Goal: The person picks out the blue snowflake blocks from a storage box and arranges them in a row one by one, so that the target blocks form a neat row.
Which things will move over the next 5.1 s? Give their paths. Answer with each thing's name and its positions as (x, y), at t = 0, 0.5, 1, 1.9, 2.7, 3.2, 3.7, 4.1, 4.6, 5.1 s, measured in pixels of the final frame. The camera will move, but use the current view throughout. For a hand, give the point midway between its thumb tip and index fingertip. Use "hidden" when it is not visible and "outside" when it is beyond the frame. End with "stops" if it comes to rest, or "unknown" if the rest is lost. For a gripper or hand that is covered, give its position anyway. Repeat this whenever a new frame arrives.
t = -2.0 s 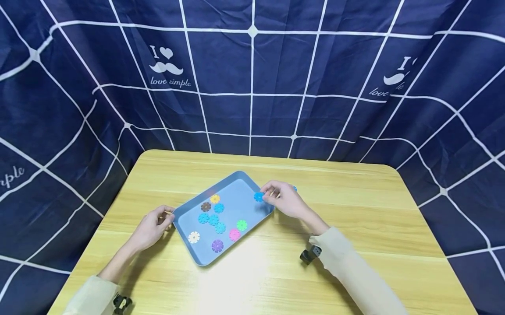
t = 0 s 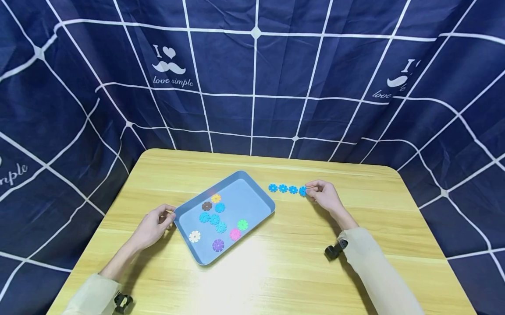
right hand: (314, 189) (314, 189) (315, 189) (292, 186) (254, 195) (238, 202) (230, 206) (226, 207) stops

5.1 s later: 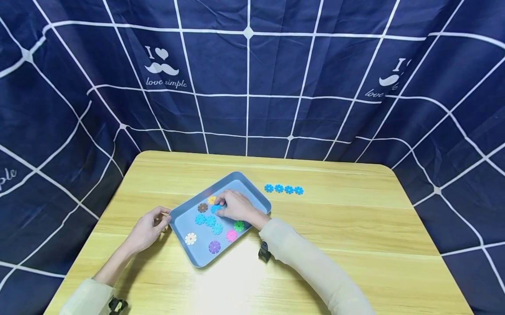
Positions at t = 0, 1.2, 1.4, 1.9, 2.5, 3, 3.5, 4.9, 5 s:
blue snowflake block: (215, 209) (219, 210) (220, 209) (227, 207) (244, 201) (265, 191) (288, 186) (309, 190) (309, 190)
right hand: (221, 210) (227, 209) (229, 208) (236, 206) (253, 200) (276, 191) (299, 186) (321, 189) (321, 189)

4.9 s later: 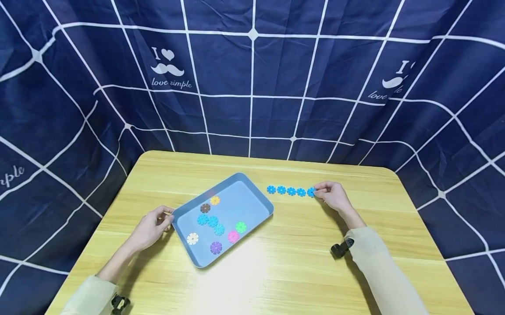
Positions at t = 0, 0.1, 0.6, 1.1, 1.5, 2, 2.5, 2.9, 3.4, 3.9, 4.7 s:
right hand: (323, 191) (323, 191) (323, 193) (318, 192) (304, 191) (282, 196) (258, 206) (240, 218) (227, 229) stops

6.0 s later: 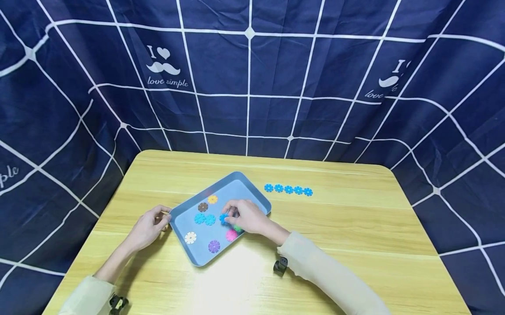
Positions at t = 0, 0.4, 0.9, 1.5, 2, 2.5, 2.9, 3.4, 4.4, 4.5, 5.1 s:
blue snowflake block: (224, 219) (232, 213) (244, 204) (267, 196) (288, 191) (305, 187) (314, 187) (318, 189) (318, 192) stops
right hand: (230, 219) (238, 214) (251, 204) (276, 196) (298, 190) (315, 186) (324, 185) (328, 188) (329, 191) (328, 191) (320, 187)

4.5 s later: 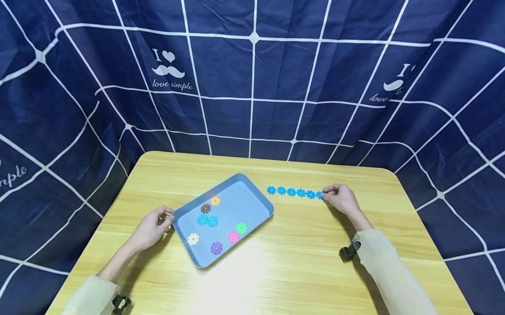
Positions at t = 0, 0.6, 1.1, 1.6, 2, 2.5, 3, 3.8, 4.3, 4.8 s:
right hand: (331, 193) (323, 189) (306, 190) (285, 194) (269, 198) (246, 208) (229, 217) (219, 223) stops

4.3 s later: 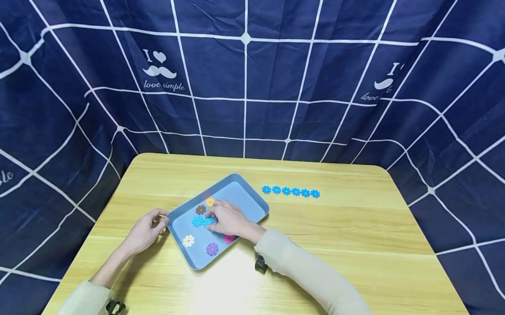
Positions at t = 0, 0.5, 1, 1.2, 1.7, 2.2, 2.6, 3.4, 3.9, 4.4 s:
blue snowflake block: (208, 222) (209, 223) (211, 226) (212, 225) (223, 220) (236, 214) (249, 208) (278, 195) (299, 190) (313, 189)
right hand: (212, 224) (215, 225) (218, 224) (219, 225) (231, 220) (245, 213) (258, 207) (289, 195) (311, 190) (326, 189)

